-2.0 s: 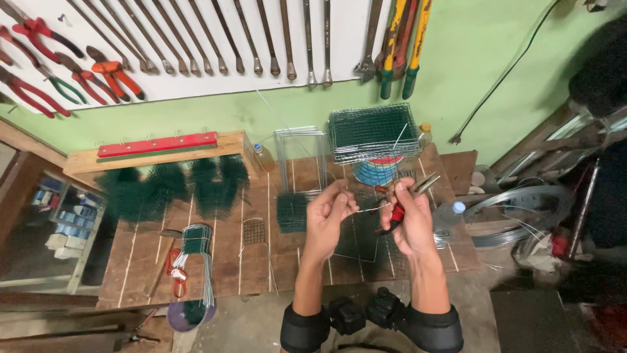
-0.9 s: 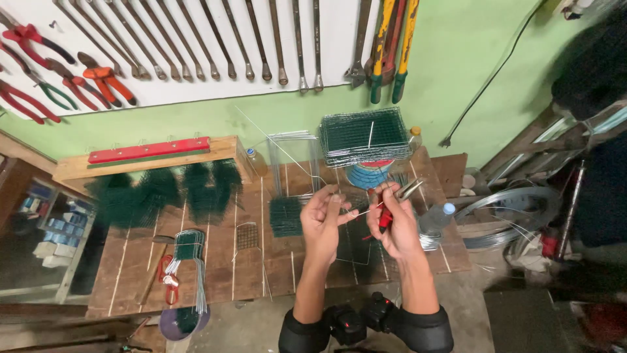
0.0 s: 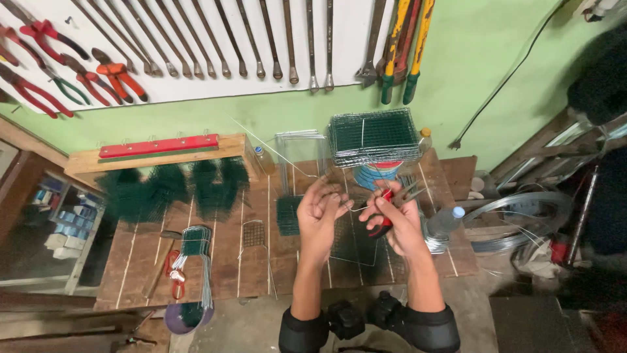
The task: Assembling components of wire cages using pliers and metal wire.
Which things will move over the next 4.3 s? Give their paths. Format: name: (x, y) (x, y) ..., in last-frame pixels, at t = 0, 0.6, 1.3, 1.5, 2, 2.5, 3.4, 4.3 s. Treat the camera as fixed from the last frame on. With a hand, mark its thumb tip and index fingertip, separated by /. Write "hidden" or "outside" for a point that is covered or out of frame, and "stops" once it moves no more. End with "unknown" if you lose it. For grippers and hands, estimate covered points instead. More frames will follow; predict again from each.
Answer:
red-handled needle-nose pliers: (388, 208) (393, 210) (396, 201) (398, 197) (401, 194) (402, 192) (403, 194) (399, 199)
left hand: (335, 196)/(329, 176) (340, 199)/(339, 188) (347, 204)/(348, 187) (348, 203)/(349, 189) (354, 205)/(345, 185) (353, 204)/(343, 182) (356, 204)/(353, 186) (348, 201)/(347, 184)
right hand: (380, 200)/(377, 182) (387, 192)/(382, 172) (383, 188)/(376, 169) (384, 186)/(391, 156) (387, 186)/(388, 162) (384, 189)/(386, 164) (390, 181)/(386, 166) (379, 192)/(384, 167)

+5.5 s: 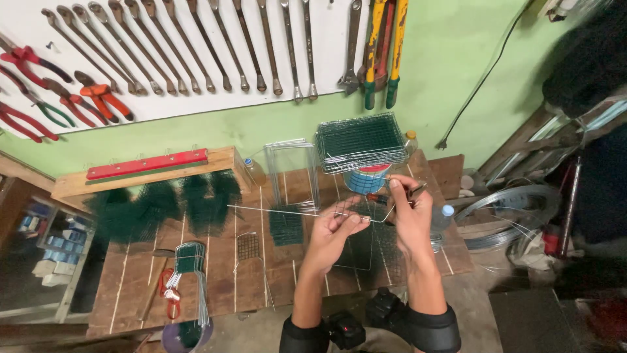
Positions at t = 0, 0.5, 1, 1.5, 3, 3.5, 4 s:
red-handled needle-nose pliers: (410, 197) (412, 193) (390, 206) (390, 212) (394, 202) (398, 203) (398, 218)
bent wire frame with mesh panel: (357, 195) (357, 194) (340, 188) (341, 188) (341, 189) (339, 190) (347, 190)
left hand: (356, 217)/(357, 198) (356, 216)/(353, 195) (340, 205)/(335, 187) (338, 207)/(331, 188) (341, 206)/(335, 187) (344, 208)/(339, 188) (347, 210)/(340, 190)
right hand: (394, 183)/(388, 180) (398, 181)/(392, 173) (367, 203)/(368, 182) (365, 204)/(366, 197) (365, 211)/(365, 197) (378, 211)/(368, 202) (372, 213)/(376, 209)

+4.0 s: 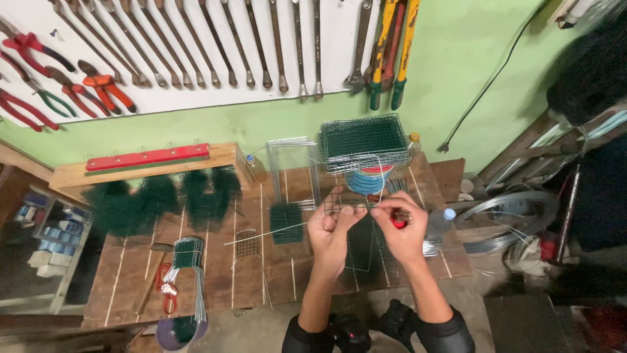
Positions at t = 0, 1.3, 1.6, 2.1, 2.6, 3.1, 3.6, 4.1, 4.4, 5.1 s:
red-handled needle-nose pliers: (400, 217) (389, 211) (391, 211) (390, 209) (386, 211) (372, 213) (374, 210) (373, 200) stops
bent wire frame with mesh panel: (350, 187) (341, 190) (341, 190) (341, 192) (336, 191) (336, 189) (338, 187) (337, 180) (334, 181) (336, 186)
left hand: (349, 207)/(342, 187) (345, 214)/(341, 195) (348, 211)/(341, 193) (354, 213)/(341, 191) (354, 208)/(341, 189) (351, 204)/(337, 189) (357, 204)/(344, 190) (357, 193)/(345, 181) (355, 193)/(343, 186) (353, 201)/(341, 182)
right hand: (374, 211)/(378, 207) (369, 212)/(366, 208) (371, 209)/(367, 206) (370, 207)/(370, 209) (366, 208)/(365, 205) (370, 210)/(364, 200) (370, 205)/(363, 202) (371, 194)/(363, 190) (368, 192)/(360, 188) (366, 199)/(363, 196)

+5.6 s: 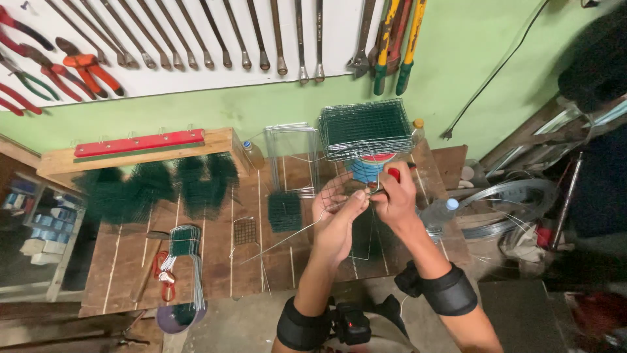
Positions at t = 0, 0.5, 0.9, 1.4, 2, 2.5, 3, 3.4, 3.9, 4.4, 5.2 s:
red-handled needle-nose pliers: (389, 179) (387, 183) (396, 178) (412, 179) (377, 214) (376, 219) (376, 213) (382, 206) stops
bent wire frame with mesh panel: (348, 178) (351, 178) (353, 179) (365, 187) (346, 186) (345, 195) (345, 191) (346, 196) (348, 194) (348, 197) (347, 201)
left hand: (359, 194)/(353, 173) (361, 196)/(353, 173) (363, 198)/(355, 172) (369, 203)/(365, 178) (365, 199)/(351, 179) (368, 197)/(362, 188) (364, 199)/(349, 183) (367, 206)/(346, 185) (371, 211)/(357, 193) (370, 212)/(348, 193) (372, 205)/(370, 202)
right hand: (368, 191)/(376, 175) (371, 193)/(373, 185) (375, 202)/(383, 180) (383, 204)/(398, 181) (380, 205)/(369, 218) (382, 198)/(371, 221) (378, 201)/(370, 220) (381, 207)/(359, 204) (387, 213)/(381, 197) (386, 210)/(380, 197) (387, 206)/(369, 204)

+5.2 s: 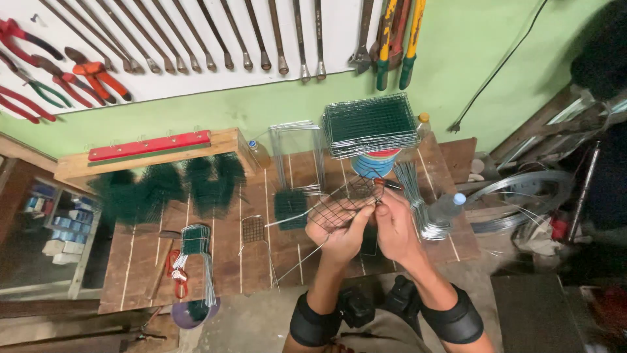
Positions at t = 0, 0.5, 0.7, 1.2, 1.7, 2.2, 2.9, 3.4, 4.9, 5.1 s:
red-handled needle-nose pliers: (381, 206) (377, 205) (375, 203) (375, 198) (408, 189) (425, 185) (438, 191) (434, 185) (420, 210) (419, 211)
bent wire frame with mesh panel: (343, 202) (339, 195) (337, 196) (339, 186) (361, 181) (381, 169) (389, 190) (389, 186) (417, 172) (419, 172)
left hand: (369, 205)/(366, 201) (362, 207)/(342, 192) (362, 207)/(345, 190) (355, 200)/(335, 174) (363, 207)/(345, 172) (342, 191)/(309, 169) (380, 228)/(366, 165) (379, 222)/(356, 160) (411, 224)/(376, 148) (412, 226)/(380, 151)
right hand: (381, 206)/(366, 203) (376, 206)/(366, 205) (377, 206)/(368, 206) (377, 202)/(366, 193) (389, 184)/(384, 170) (411, 180)/(407, 159) (419, 187)/(409, 172) (421, 182)/(416, 158) (395, 208)/(396, 206) (398, 206)/(397, 204)

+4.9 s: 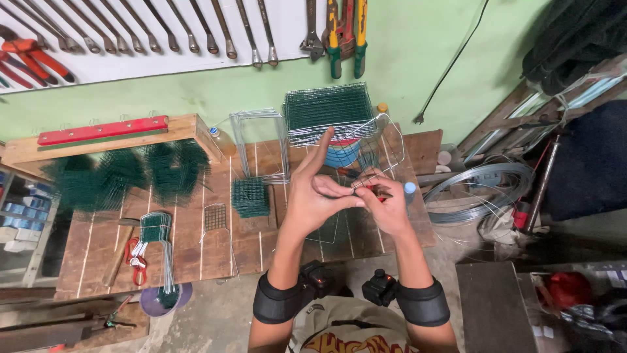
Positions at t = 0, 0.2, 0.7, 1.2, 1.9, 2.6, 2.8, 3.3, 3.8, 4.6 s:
red-handled needle-nose pliers: (380, 193) (381, 194) (387, 191) (381, 194) (381, 194) (368, 185) (358, 181) (325, 180) (317, 177) (314, 179)
bent wire frame with mesh panel: (374, 155) (378, 155) (384, 162) (376, 156) (375, 159) (359, 152) (345, 144) (310, 134) (309, 138) (310, 141)
left hand: (363, 205)/(330, 129) (364, 206)/(335, 131) (368, 212)/(341, 136) (364, 202)/(331, 130) (368, 204)/(336, 134) (349, 192)/(340, 152) (338, 186)/(334, 164) (304, 171)/(299, 162) (302, 173)/(290, 172) (296, 174)/(293, 172)
right hand: (357, 191)/(357, 189) (361, 189)/(359, 187) (364, 185)/(368, 182) (360, 188)/(358, 191) (361, 189)/(364, 188) (353, 179)/(355, 182) (344, 174)/(345, 178) (322, 178)/(320, 176) (312, 177)/(313, 172) (309, 176)/(313, 171)

